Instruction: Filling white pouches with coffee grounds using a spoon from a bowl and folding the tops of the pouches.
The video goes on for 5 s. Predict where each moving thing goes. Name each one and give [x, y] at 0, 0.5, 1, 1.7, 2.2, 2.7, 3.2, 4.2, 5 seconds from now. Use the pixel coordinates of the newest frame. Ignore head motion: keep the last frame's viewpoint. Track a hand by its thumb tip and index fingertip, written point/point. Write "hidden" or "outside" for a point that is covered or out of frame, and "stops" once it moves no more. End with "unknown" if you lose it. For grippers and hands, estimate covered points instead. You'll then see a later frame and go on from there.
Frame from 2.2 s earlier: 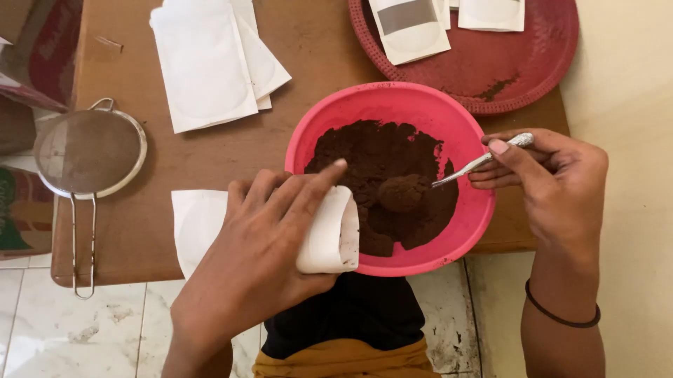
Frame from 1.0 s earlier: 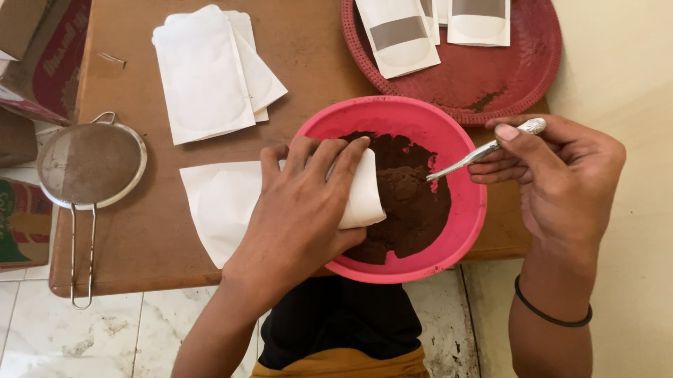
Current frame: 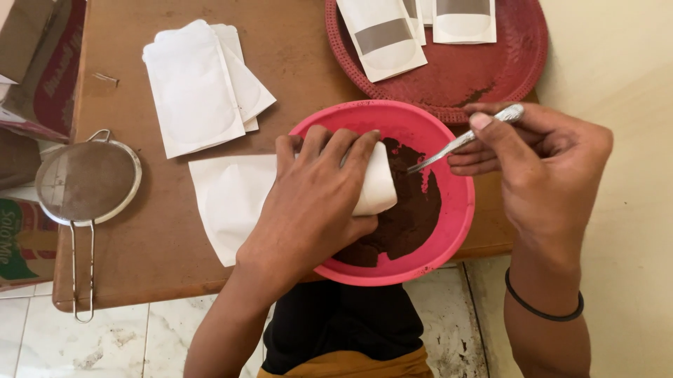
white paper pouch with window: [292, 194] [386, 132] [382, 114] [378, 111] [375, 114] [239, 116] [87, 184] [250, 192] [343, 127]
metal spoon: [442, 153] [539, 116] [472, 181] [469, 174] [455, 170] [541, 157] [403, 180] [442, 158] [507, 124]
left hand: [370, 222]/[373, 131] [449, 173]/[450, 39] [423, 164]/[369, 18] [427, 152]/[352, 10] [424, 158]/[354, 16] [319, 140]/[187, 51] [190, 212]/[18, 97] [315, 233]/[289, 131] [404, 177]/[386, 42]
right hand: [472, 115]/[470, 115] [587, 74]/[579, 71] [507, 211]/[492, 190] [548, 268]/[503, 249] [549, 262]/[520, 240] [614, 237]/[590, 194] [425, 178]/[423, 175] [490, 128]/[490, 128] [566, 117]/[565, 110]

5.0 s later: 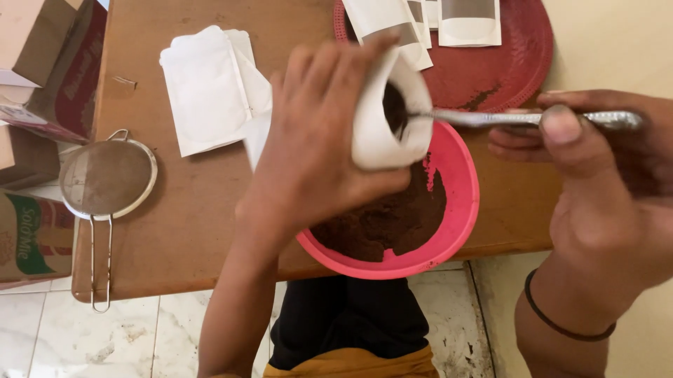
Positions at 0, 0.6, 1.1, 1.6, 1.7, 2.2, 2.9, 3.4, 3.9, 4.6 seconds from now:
white paper pouch with window: [347, 124] [363, 87] [377, 100] [309, 83] [258, 87] [144, 219] [67, 373] outside [376, 311] [408, 166]
metal spoon: [500, 119] [446, 125] [458, 124] [509, 145] [517, 149] [422, 195] [336, 202] [264, 216] [271, 219] [271, 219]
pink bowl of coffee grounds: [384, 191] [384, 191] [384, 191] [384, 191] [384, 191] [375, 191] [284, 206] [205, 217] stops
left hand: [406, 172]/[388, 44] [406, 126]/outside [410, 157]/[381, 4] [373, 119]/[289, 11] [318, 114]/[231, 34] [88, 238]/[13, 138] outside outside [327, 374]/[373, 249] [401, 228]/[392, 204]
right hand: [557, 113]/[558, 107] [520, 209]/[502, 192] [542, 153]/[550, 151] unknown

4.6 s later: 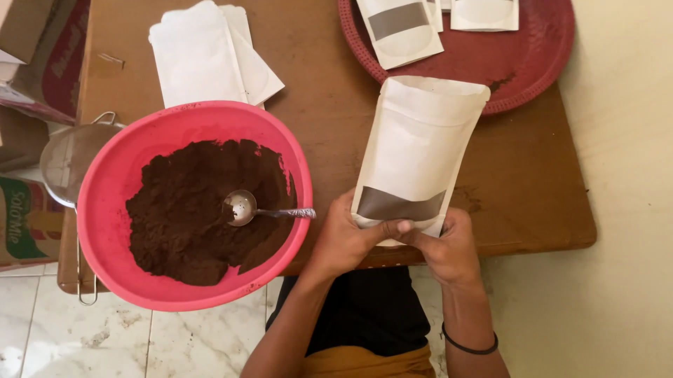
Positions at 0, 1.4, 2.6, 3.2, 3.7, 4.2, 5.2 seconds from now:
white paper pouch with window: [415, 160] [385, 176] [392, 173] [395, 209] [397, 218] [396, 238] [390, 262]
left hand: [406, 226]/[397, 200] [377, 201]/[378, 208] [384, 216]/[377, 212] [398, 236]/[386, 219] [398, 232]/[386, 225] [396, 229]/[383, 232] [400, 218]/[383, 230]
right hand: [393, 233]/[398, 214] [395, 207]/[403, 191] [422, 210]/[418, 209] [402, 238]/[412, 213] [394, 236]/[407, 221] [397, 230]/[408, 221] [398, 218]/[404, 221]

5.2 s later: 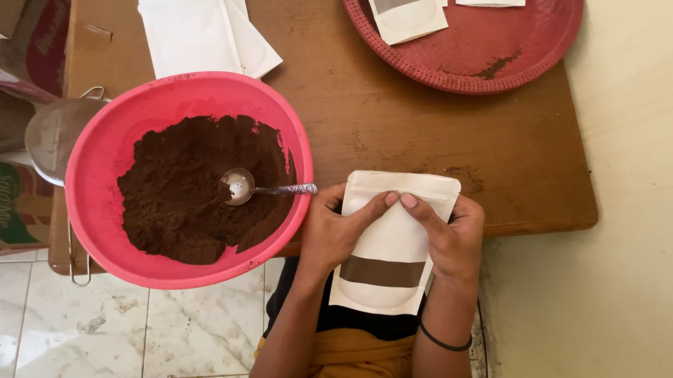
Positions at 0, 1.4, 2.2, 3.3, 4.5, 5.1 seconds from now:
white paper pouch with window: [393, 242] [392, 243] [391, 237] [395, 231] [392, 232] [401, 221]
left hand: [404, 195]/[386, 208] [396, 195]/[381, 203] [395, 189]/[379, 187] [367, 179]/[356, 180] [393, 186]/[381, 193] [379, 183]/[375, 179]
right hand: [401, 197]/[407, 200] [404, 198]/[411, 202] [413, 195]/[421, 197] [431, 186]/[440, 189] [415, 191]/[424, 195] [445, 183]/[446, 191]

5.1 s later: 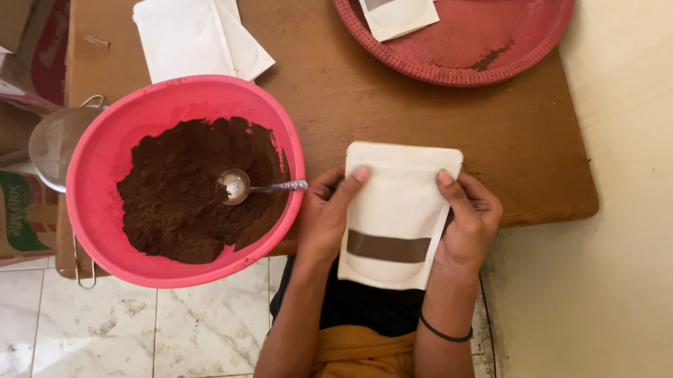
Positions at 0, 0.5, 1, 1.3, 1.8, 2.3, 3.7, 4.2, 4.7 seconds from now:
white paper pouch with window: [396, 214] [391, 190] [409, 180] [395, 167] [404, 150] [404, 141] [392, 109] [408, 100] [368, 109]
left hand: [373, 176]/[370, 173] [385, 175]/[375, 181] [402, 197]/[389, 188] [372, 171]/[372, 183] [394, 192]/[376, 185] [359, 169]/[370, 177] [349, 170]/[364, 181] [364, 169]/[372, 173] [396, 198]/[364, 147]
right hand: [440, 175]/[441, 183] [396, 182]/[402, 183] [438, 163]/[421, 167] [399, 174]/[402, 172] [408, 171]/[410, 170] [435, 167]/[421, 171] [430, 180]/[422, 185] [431, 177]/[432, 169] [369, 226]/[389, 178]

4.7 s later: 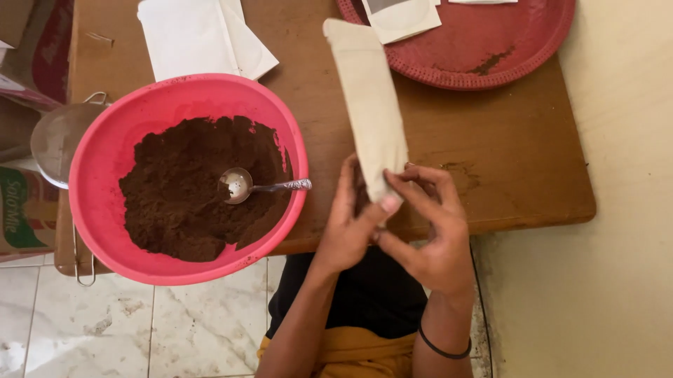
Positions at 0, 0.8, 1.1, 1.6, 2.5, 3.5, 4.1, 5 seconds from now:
white paper pouch with window: [370, 110] [395, 115] [391, 112] [401, 139] [397, 161] [397, 192] [402, 205] [395, 236]
left hand: [396, 198]/[365, 148] [398, 202]/[368, 153] [390, 185]/[374, 164] [400, 206]/[378, 175] [374, 175]/[372, 182] [409, 208]/[388, 205] [417, 211]/[390, 210] [404, 199]/[383, 219]
right hand: [370, 226]/[390, 179] [392, 194]/[425, 155] [397, 187]/[417, 162] [394, 192]/[409, 177] [423, 178]/[415, 189] [398, 203]/[415, 184] [405, 200]/[417, 195] [406, 202]/[415, 207]

